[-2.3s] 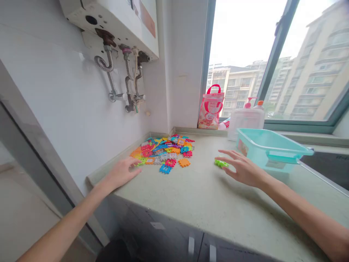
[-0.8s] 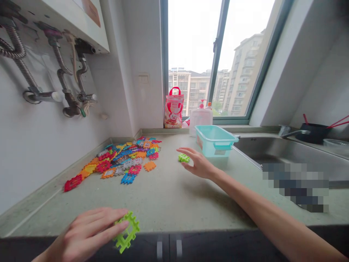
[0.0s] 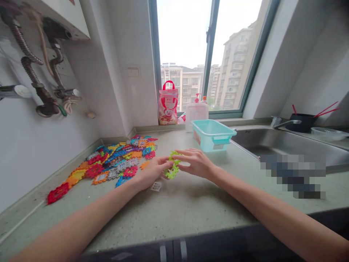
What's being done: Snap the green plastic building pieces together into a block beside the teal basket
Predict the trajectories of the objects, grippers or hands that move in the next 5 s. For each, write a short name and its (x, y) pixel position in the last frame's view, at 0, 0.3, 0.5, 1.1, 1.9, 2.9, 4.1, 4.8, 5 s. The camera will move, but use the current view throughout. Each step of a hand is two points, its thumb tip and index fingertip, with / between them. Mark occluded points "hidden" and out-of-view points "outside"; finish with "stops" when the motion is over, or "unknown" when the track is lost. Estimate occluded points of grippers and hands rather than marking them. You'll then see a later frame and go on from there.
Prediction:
stack of green building pieces: (174, 156) (182, 153) (181, 155) (177, 153) (181, 156) (185, 140) stops
left hand: (176, 162)/(177, 162) (178, 167)/(176, 161) (176, 167)/(173, 160) (173, 161)/(168, 155) (174, 163)/(175, 162) (173, 202)/(175, 189) (108, 166)/(109, 154) (127, 164)/(132, 162) (109, 157)/(120, 152)
right hand: (177, 164)/(171, 160) (183, 154)/(182, 148) (182, 155)/(182, 151) (174, 172)/(168, 168) (181, 159)/(179, 153) (182, 143)/(187, 134) (186, 168)/(180, 161) (185, 170)/(180, 164) (186, 170)/(180, 164)

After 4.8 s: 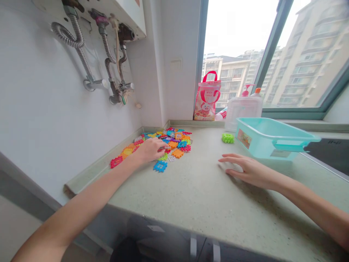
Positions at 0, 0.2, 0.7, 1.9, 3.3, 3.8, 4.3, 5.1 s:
green square building piece: (164, 156) (164, 156) (164, 156) (202, 158) (214, 160) (213, 161) (214, 160) (220, 162)
left hand: (165, 151)/(169, 149) (151, 141)/(159, 138) (164, 158)/(158, 156) (190, 160)/(194, 162) (171, 143)/(177, 140) (178, 140)/(174, 139) (184, 147)/(181, 145) (189, 142)/(189, 142)
right hand: (226, 170)/(218, 162) (226, 171)/(218, 163) (226, 171)/(217, 163) (207, 160)/(204, 161) (215, 159)/(208, 158) (214, 160)/(208, 159) (215, 160)/(210, 157) (212, 159)/(209, 160)

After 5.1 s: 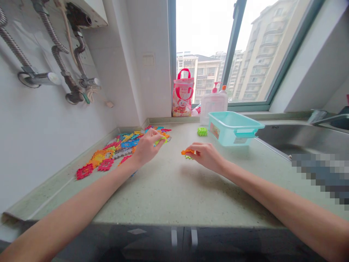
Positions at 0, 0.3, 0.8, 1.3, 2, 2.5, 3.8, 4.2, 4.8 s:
green square building piece: (189, 157) (189, 157) (190, 155) (189, 153) (195, 154) (203, 145) (201, 146) stops
green square building piece: (160, 140) (173, 149) (189, 153) hidden hidden hidden hidden hidden hidden
green square building piece: hidden hidden hidden hidden hidden hidden (108, 152) (105, 148) (183, 167)
left hand: (165, 140)/(165, 140) (173, 151)/(173, 147) (178, 162)/(182, 152) (177, 162)/(180, 153) (176, 163)/(179, 157) (176, 164)/(175, 154) (113, 147)/(108, 151) (107, 147)/(106, 147) (173, 166)/(177, 169)
right hand: (187, 153)/(185, 155) (183, 158)/(177, 147) (194, 151)/(190, 153) (189, 157)/(186, 148) (195, 158)/(194, 154) (203, 147)/(203, 144) (201, 144)/(197, 144) (198, 147)/(195, 147) (184, 171)/(178, 167)

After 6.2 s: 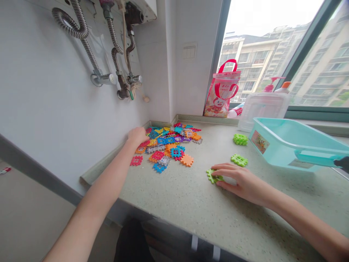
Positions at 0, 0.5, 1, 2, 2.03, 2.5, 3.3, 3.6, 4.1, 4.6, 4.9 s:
green square building piece: (239, 160) (239, 160) (239, 160) (239, 160) (239, 160) (239, 160) (240, 159) (245, 151) stops
green square building piece: (214, 175) (216, 175) (216, 175) (216, 175) (216, 175) (217, 174) (240, 157) hidden hidden hidden hidden
green square building piece: hidden (179, 132) (205, 164) (219, 166) (219, 168) (218, 171) hidden hidden hidden hidden hidden
small red building piece: hidden hidden (210, 165) (186, 139) (180, 138) hidden hidden hidden hidden hidden hidden
left hand: (148, 138)/(145, 135) (177, 131)/(175, 134) (212, 168)/(208, 167) (184, 141)/(185, 141) (180, 139)/(182, 139) (169, 142)/(168, 134) (174, 137)/(171, 140) (173, 137)/(170, 139) (183, 143)/(180, 134) (157, 138)/(161, 138) (162, 140)/(162, 137)
right hand: (217, 181)/(210, 177) (217, 169)/(213, 149) (211, 172)/(204, 158) (223, 173)/(215, 160) (223, 174)/(215, 161) (218, 180)/(212, 171) (240, 162)/(236, 153) (242, 152)/(245, 148) (241, 152)/(240, 139) (210, 156)/(203, 149) (183, 137)/(183, 130)

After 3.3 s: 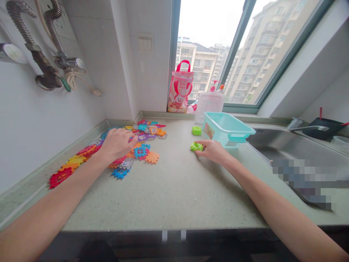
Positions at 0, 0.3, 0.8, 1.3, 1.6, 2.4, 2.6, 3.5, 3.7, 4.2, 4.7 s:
green square building piece: (197, 148) (200, 141) stops
green square building piece: hidden hidden hidden hidden hidden hidden hidden (168, 159) (177, 166) (177, 166) (176, 170)
green square building piece: hidden hidden hidden hidden hidden hidden hidden (118, 146) (118, 146) (118, 146) (125, 145)
yellow building piece: hidden hidden hidden hidden hidden hidden hidden (110, 128) (122, 128) hidden hidden
left hand: (136, 137)/(133, 140) (135, 137)/(133, 140) (148, 141)/(144, 133) (117, 141)/(122, 140) (124, 141)/(123, 138) (110, 156)/(113, 142) (114, 156)/(115, 142) (109, 124)/(111, 126) (122, 126)/(125, 128) (107, 139)/(104, 140) (125, 150)/(129, 141)
right hand: (197, 150)/(194, 144) (197, 143)/(200, 139) (197, 143)/(195, 132) (173, 151)/(167, 145) (147, 135)/(147, 128) (129, 143)/(129, 140) (125, 143)/(130, 140) (167, 156)/(164, 153) (176, 161)/(176, 165) (176, 164)/(171, 160) (174, 169)/(169, 165)

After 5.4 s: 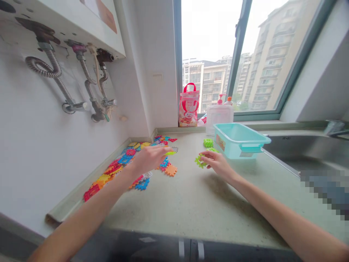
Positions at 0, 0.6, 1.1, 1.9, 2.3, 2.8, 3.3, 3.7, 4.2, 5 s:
green square building piece: (201, 161) (197, 172) (202, 173) (193, 178) (203, 171) (191, 175) (190, 180) (190, 180) (190, 179) (212, 147)
green square building piece: (170, 153) (178, 187) (184, 178) (178, 186) (184, 179) (187, 179) hidden hidden hidden hidden
left hand: (164, 156)/(170, 153) (181, 191)/(183, 187) (189, 180)/(185, 182) (178, 196)/(175, 183) (185, 187)/(182, 175) (187, 190)/(184, 174) (187, 189)/(184, 177) (187, 187)/(186, 177) (186, 186)/(186, 176) (214, 151)/(206, 149)
right hand: (199, 157)/(198, 157) (192, 167)/(191, 167) (201, 166)/(197, 163) (190, 176)/(184, 173) (202, 177)/(195, 171) (189, 183)/(185, 172) (200, 184)/(193, 175) (197, 186)/(192, 179) (196, 184)/(190, 178) (231, 142)/(225, 140)

